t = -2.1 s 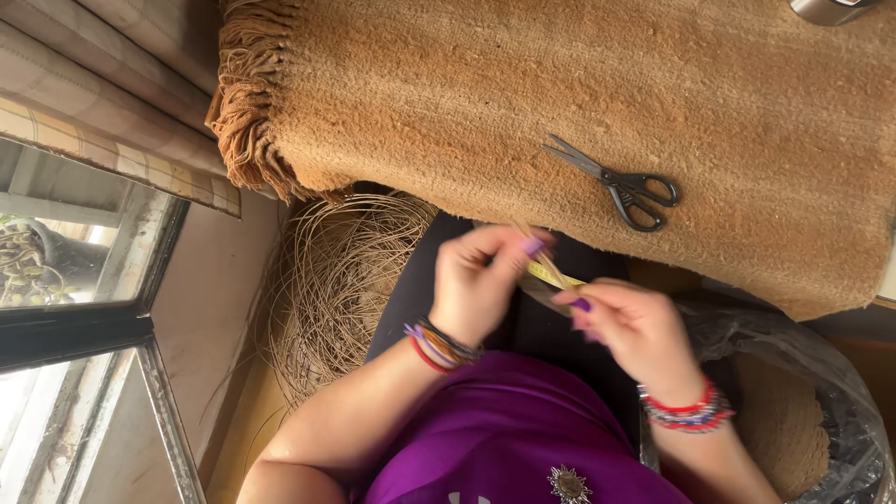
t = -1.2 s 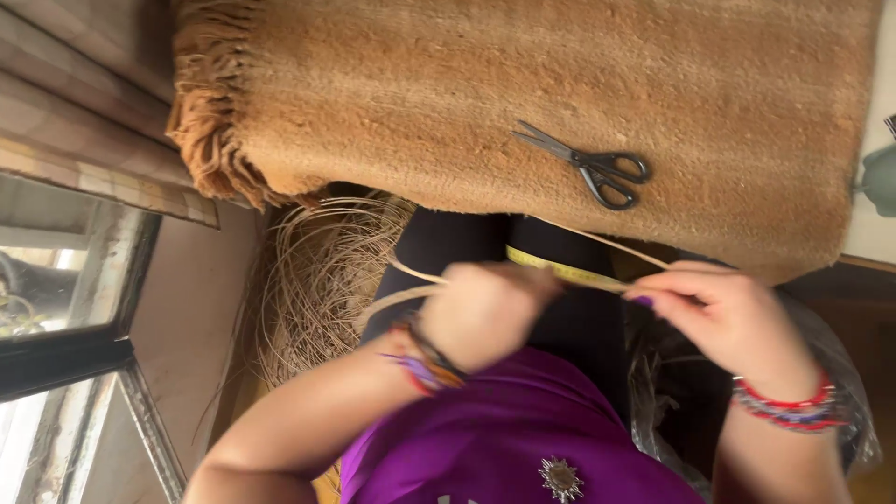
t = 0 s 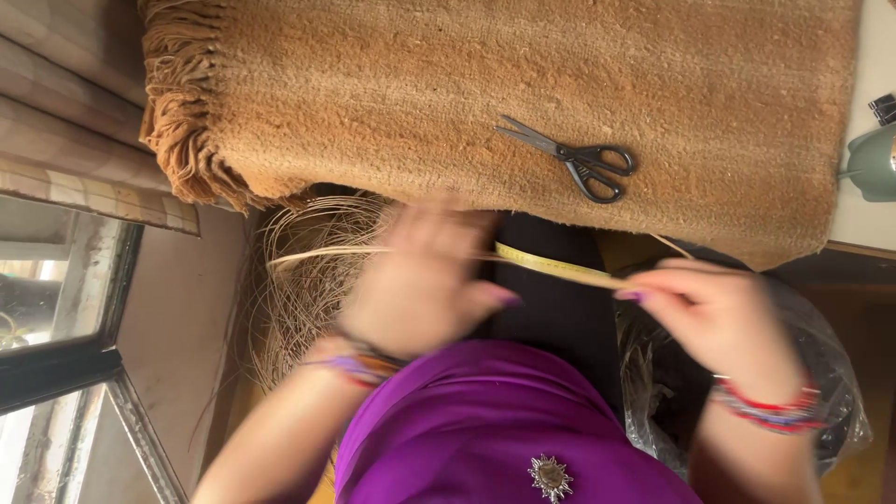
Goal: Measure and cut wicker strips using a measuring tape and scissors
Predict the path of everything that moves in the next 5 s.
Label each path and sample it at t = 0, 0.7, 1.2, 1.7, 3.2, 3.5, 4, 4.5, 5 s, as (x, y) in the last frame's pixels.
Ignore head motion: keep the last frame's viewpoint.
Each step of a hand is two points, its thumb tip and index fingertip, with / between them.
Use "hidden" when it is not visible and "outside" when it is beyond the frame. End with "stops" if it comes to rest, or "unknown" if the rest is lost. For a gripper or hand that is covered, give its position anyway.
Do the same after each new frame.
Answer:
black-handled scissors: (567, 154) (567, 154) (567, 154) (567, 154) (567, 154) (567, 154) (567, 154) (583, 162) (511, 254)
bundle of wicker strips: (539, 266) (534, 279) (521, 231) (531, 251) (500, 261) (484, 257) (547, 265) (431, 216) (476, 243)
left hand: (508, 300)/(487, 215) (530, 325)/(521, 224) (384, 265)/(384, 259) (415, 264)/(422, 258) (390, 264)/(398, 255) (346, 254)/(345, 249) (540, 285)/(539, 275) (428, 225)/(439, 250) (472, 252)/(471, 278)
right hand: (637, 292)/(622, 294) (610, 295)/(595, 297) (675, 284)/(665, 277) (675, 274)/(672, 263) (619, 277)/(616, 276) (621, 279)/(617, 276) (567, 260)/(566, 270) (610, 194)/(612, 174) (521, 318)/(511, 284)

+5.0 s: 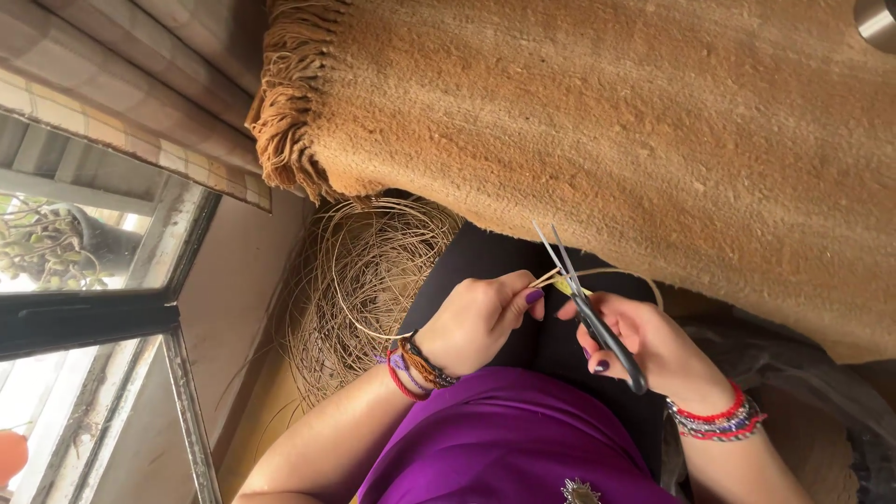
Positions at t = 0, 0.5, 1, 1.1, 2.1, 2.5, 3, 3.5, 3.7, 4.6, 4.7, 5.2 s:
black-handled scissors: (578, 298) (578, 303) (580, 305) (584, 311) (654, 206) stops
bundle of wicker strips: (543, 280) (550, 291) (552, 301) (554, 305) (542, 226) (552, 240) (540, 231) (604, 309) (599, 271) (599, 270) (599, 270) (607, 258)
left hand: (539, 288)/(532, 314) (544, 296)/(535, 332) (548, 312)/(534, 340) (551, 319)/(537, 352) (546, 224)/(575, 222) (551, 228)/(577, 247) (413, 161)/(410, 188) (592, 324)/(599, 315) (447, 248)/(470, 235) (441, 232)/(445, 223) (477, 263)/(478, 210) (429, 244)/(442, 235)
right hand: (574, 363)/(567, 325) (566, 350)/(565, 330) (573, 354)/(578, 350) (586, 361)/(583, 363) (573, 294)/(563, 310) (565, 293)/(545, 305) (669, 317)/(680, 348) (641, 332)/(643, 338) (763, 345)/(752, 355) (767, 344)/(768, 360) (746, 338)/(740, 342) (799, 337)/(788, 341)

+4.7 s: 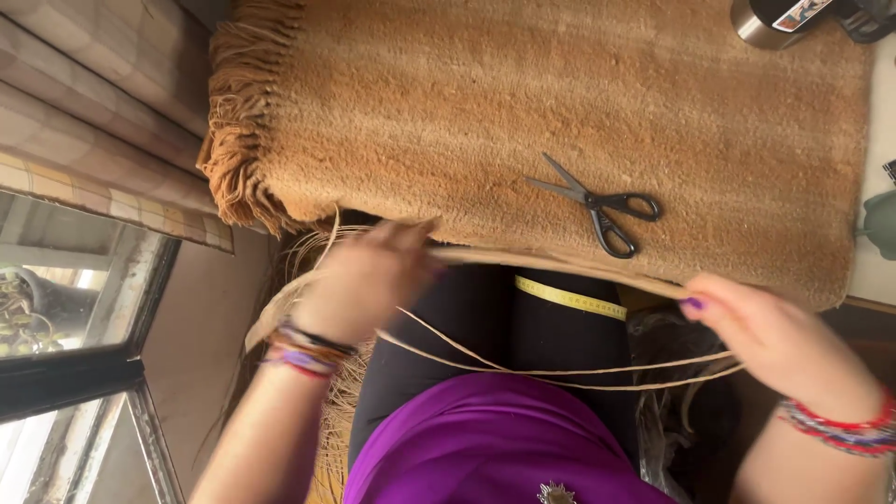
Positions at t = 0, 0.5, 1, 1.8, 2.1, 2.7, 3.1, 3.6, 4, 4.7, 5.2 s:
black-handled scissors: (592, 202) (592, 202) (592, 202) (592, 202) (592, 202) (592, 202) (592, 202) (592, 202) (592, 198) (647, 222) (575, 302)
bundle of wicker strips: (553, 263) (560, 252) (594, 303) (570, 262) (540, 268) (526, 273) (560, 293) (567, 295) (537, 265) (505, 258) (547, 297)
left hand: (439, 270)/(434, 221) (392, 259)/(404, 249) (588, 318)/(594, 289) (464, 271)/(471, 264) (458, 301)/(457, 227) (389, 268)/(398, 271) (521, 304)/(533, 293) (567, 319)/(554, 284) (518, 278)/(519, 298) (483, 261)/(500, 296) (531, 297)/(534, 315)
right hand: (693, 309)/(689, 314) (738, 302)/(731, 307) (629, 314)/(623, 311) (696, 298)/(681, 292) (662, 302)/(645, 296) (649, 309)/(651, 312) (609, 307)/(603, 310) (589, 307)/(600, 311) (611, 244)/(620, 192) (649, 271)/(650, 233) (581, 366)/(562, 339)

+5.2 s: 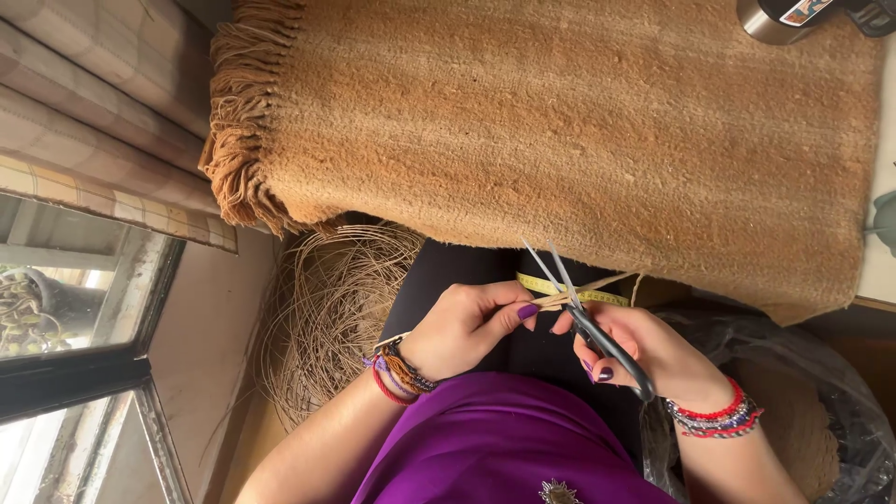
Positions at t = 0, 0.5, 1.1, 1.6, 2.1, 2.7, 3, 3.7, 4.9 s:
black-handled scissors: (577, 308) (575, 320) (624, 193) stops
bundle of wicker strips: (549, 302) (556, 330) (544, 270) (532, 214) (568, 241) (582, 265) (579, 264) (555, 240) (582, 274)
left hand: (533, 302)/(536, 320) (546, 334)/(538, 358) (531, 284)/(537, 308) (526, 220)/(548, 227) (562, 249)/(575, 270) (585, 277)/(598, 285) (584, 275)/(598, 293) (555, 244)/(572, 249) (458, 236)/(438, 288)
right hand: (583, 372)/(565, 343) (583, 375)/(577, 369) (633, 231)/(625, 204) (552, 280)/(542, 286) (586, 254)/(597, 195) (585, 259)/(580, 224) (580, 262)/(578, 229) (567, 279)/(557, 256) (667, 299)/(687, 325)

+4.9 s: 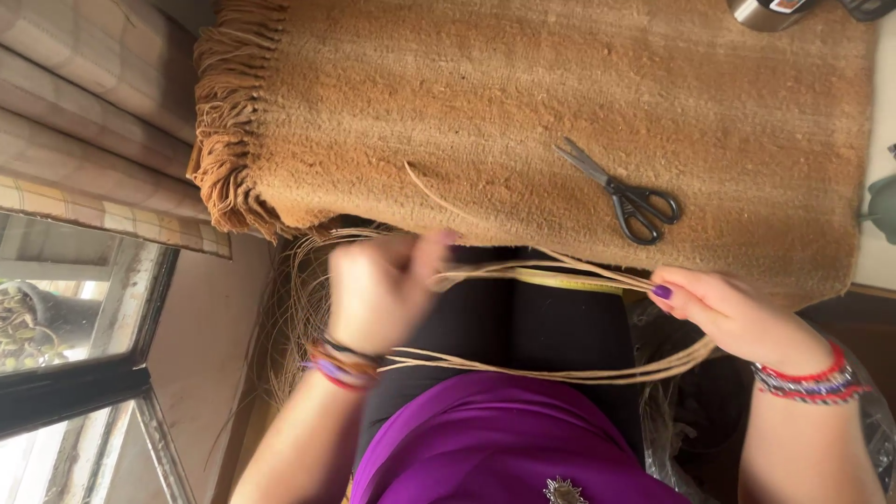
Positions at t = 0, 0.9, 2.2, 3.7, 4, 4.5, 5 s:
bundle of wicker strips: (574, 269) (577, 279) (553, 239) (565, 281) (540, 239) (568, 272) (525, 260)
left hand: (445, 236)/(428, 288) (571, 315)/(563, 223) (380, 238)/(373, 242) (563, 319)/(556, 229) (403, 255)/(426, 230) (520, 292)/(531, 280) (416, 256)/(416, 241)
right hand: (659, 291)/(679, 316) (645, 294)/(649, 301) (734, 296)/(726, 291) (583, 294)/(584, 291) (671, 270)/(675, 275) (615, 283)/(618, 289) (646, 294)/(656, 304)

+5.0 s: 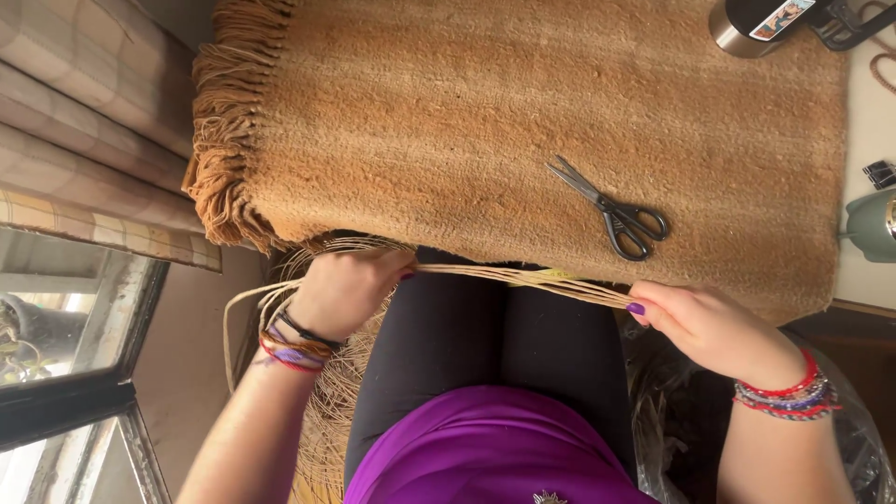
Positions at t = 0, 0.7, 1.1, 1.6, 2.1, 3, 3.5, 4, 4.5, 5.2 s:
black-handled scissors: (606, 204) (607, 208) (621, 252) (543, 292) (555, 303) (599, 214) stops
bundle of wicker strips: (518, 277) (535, 274) (480, 248) (516, 277) (528, 294) (526, 252) (508, 225) (507, 208) (563, 303) (547, 271)
left hand: (410, 273)/(410, 258) (523, 287)/(519, 298) (477, 259)/(476, 280) (507, 288)/(505, 301) (528, 303)/(528, 343) (516, 266)/(520, 298) (505, 229)/(529, 230) (504, 209)/(527, 222) (564, 295)/(576, 263) (376, 265)/(407, 240)
right hand: (637, 312)/(647, 321) (631, 244)/(637, 200) (616, 287)/(610, 263) (546, 340)/(533, 314) (565, 346)/(563, 362) (598, 264)/(579, 236) (537, 292)/(543, 329) (534, 301)/(520, 319) (573, 309)/(583, 316) (699, 328)/(687, 307)

